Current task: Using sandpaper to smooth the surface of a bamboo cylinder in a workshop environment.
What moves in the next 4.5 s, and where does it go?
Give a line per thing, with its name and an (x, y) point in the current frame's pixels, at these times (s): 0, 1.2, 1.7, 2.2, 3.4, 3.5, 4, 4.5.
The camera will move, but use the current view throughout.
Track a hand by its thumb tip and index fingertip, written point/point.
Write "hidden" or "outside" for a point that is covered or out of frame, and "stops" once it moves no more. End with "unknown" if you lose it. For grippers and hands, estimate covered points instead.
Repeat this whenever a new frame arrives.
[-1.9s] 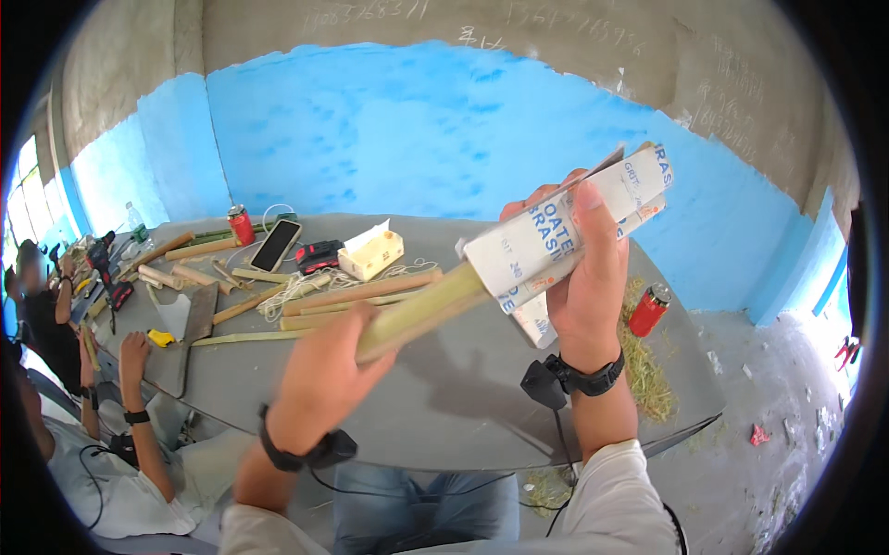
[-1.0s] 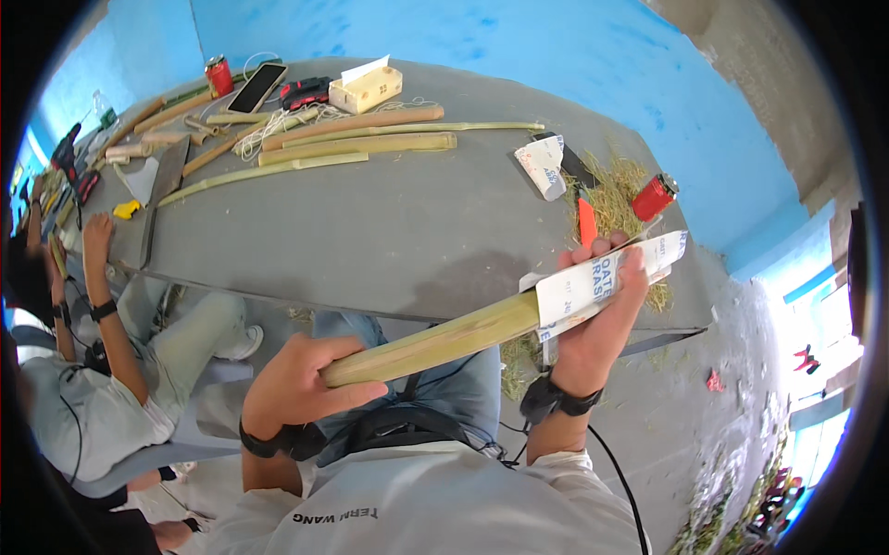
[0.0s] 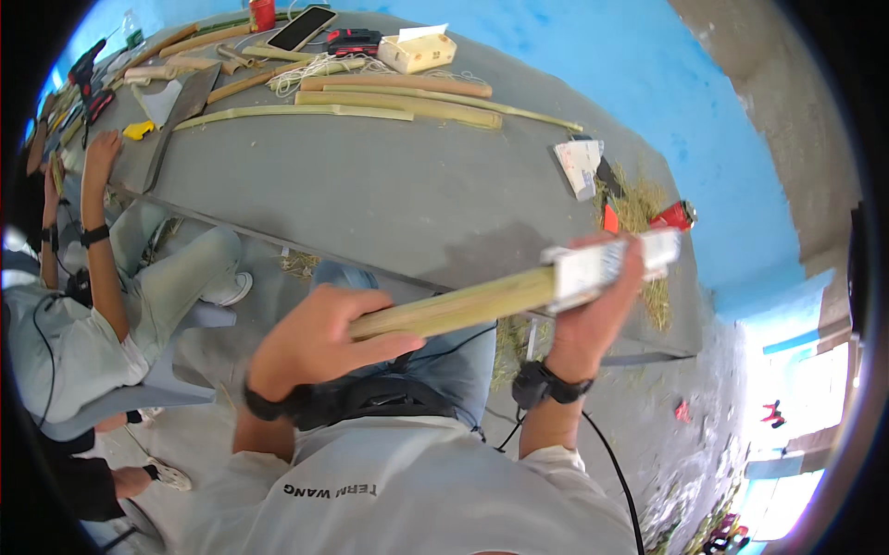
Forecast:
bamboo cylinder: (493, 298) (513, 244) (548, 179) (361, 352) (332, 327) (313, 317) (325, 327) (316, 325)
folded white-backed sandpaper: (607, 266) (460, 272) (502, 281) (459, 357) (459, 332) (466, 335) (445, 332) (440, 330)
left hand: (413, 352)/(391, 332) (394, 318)/(388, 252) (324, 327)/(318, 240) (249, 362)/(257, 330) (267, 328)/(271, 329) (234, 299)/(246, 306) (247, 305)/(253, 317) (220, 306)/(230, 307)
right hand: (623, 245)/(602, 237) (482, 243)/(459, 238) (491, 280)/(488, 253) (464, 382)/(463, 351) (446, 356)/(452, 327) (451, 353)/(459, 324) (444, 354)/(452, 320) (435, 356)/(444, 319)

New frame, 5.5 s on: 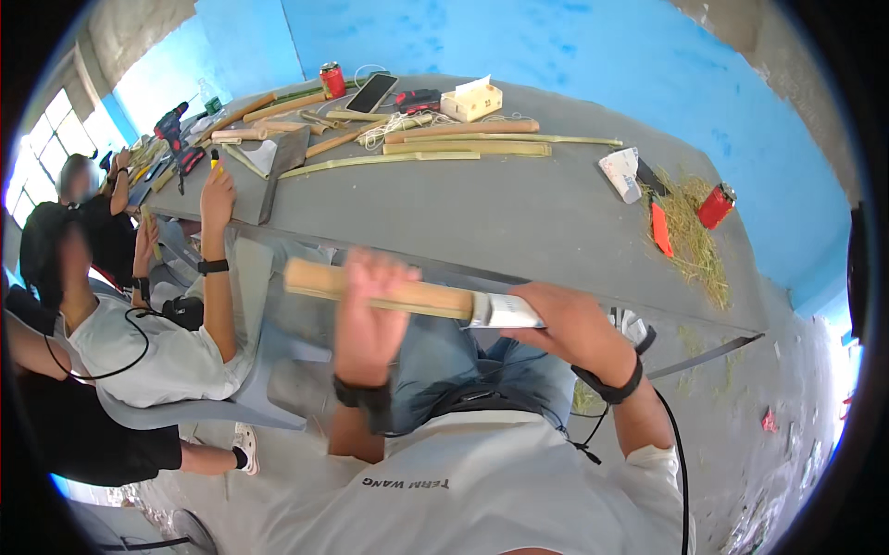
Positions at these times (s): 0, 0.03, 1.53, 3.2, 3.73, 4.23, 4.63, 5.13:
bamboo cylinder: (424, 298) (435, 303) (414, 287) (406, 282) (421, 295) (416, 280) (400, 299) (372, 288)
folded white-backed sandpaper: (510, 312) (501, 314) (518, 295) (500, 295) (474, 309) (483, 287) (456, 318) (462, 327)
left hand: (356, 267)/(363, 278) (357, 267)/(364, 279) (307, 259)/(319, 265) (292, 249)/(306, 260) (308, 251)/(323, 269) (301, 249)/(317, 264) (337, 276)/(349, 283) (282, 240)/(296, 252)
right hand: (509, 337)/(512, 299) (507, 337)/(510, 301) (514, 324)/(517, 285) (507, 319)/(510, 280) (488, 329)/(488, 291) (481, 309)/(477, 269) (467, 344)/(453, 301) (477, 337)/(474, 305)

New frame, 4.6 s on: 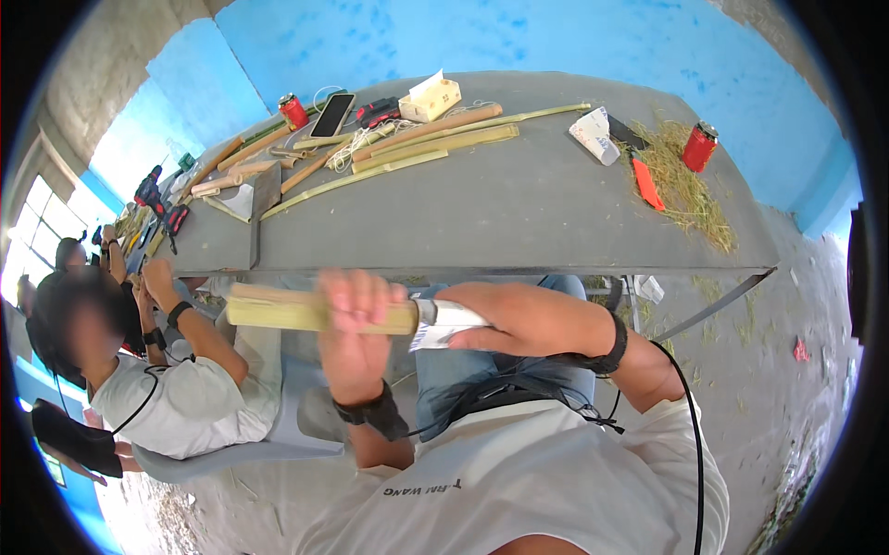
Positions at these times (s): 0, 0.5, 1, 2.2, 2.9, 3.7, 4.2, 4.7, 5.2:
bamboo cylinder: (386, 315) (361, 309) (385, 301) (359, 304) (347, 288) (350, 267) (381, 242) (391, 231) (394, 254)
folded white-backed sandpaper: (449, 322) (459, 328) (460, 336) (491, 336) (489, 361) (485, 352) (497, 334) (503, 337) (509, 352)
left hand: (319, 307)/(333, 311) (267, 281)/(283, 289) (344, 265)/(361, 268) (294, 268)/(310, 268) (278, 256)/(306, 278) (332, 244)/(358, 270) (420, 264)/(398, 226) (389, 255)/(403, 221) (331, 225)/(362, 189)
right hand: (464, 346)/(444, 305) (474, 336)/(468, 304) (461, 339)/(459, 323) (492, 349)/(475, 311) (481, 362)/(464, 346) (477, 351)/(466, 323) (487, 335)/(490, 295) (493, 336)/(492, 306) (509, 338)/(485, 330)

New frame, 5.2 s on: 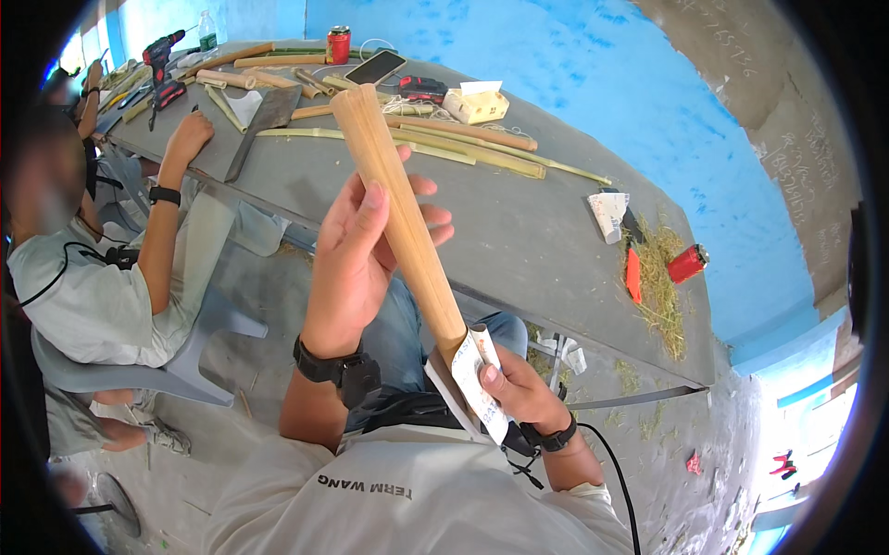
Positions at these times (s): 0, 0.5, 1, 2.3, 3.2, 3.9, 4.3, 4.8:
bamboo cylinder: (410, 243) (475, 288) (466, 284) (375, 247) (399, 260) (390, 252) (393, 294) (422, 307)
folded white-backed sandpaper: (474, 382) (482, 348) (475, 360) (450, 381) (454, 374) (438, 363) (457, 396) (469, 391)
left hand: (378, 184)/(410, 160) (467, 245)/(482, 220) (441, 235)/(479, 224) (382, 189)/(392, 219) (410, 269)/(404, 281) (417, 296)/(409, 306) (429, 347)/(413, 333) (442, 361)/(431, 352)
right hand: (483, 370)/(452, 350) (491, 337)/(463, 312) (484, 348)/(456, 322) (445, 384)/(436, 336) (441, 386)/(442, 352) (425, 381)/(427, 346) (441, 410)/(428, 386) (450, 416)/(443, 387)

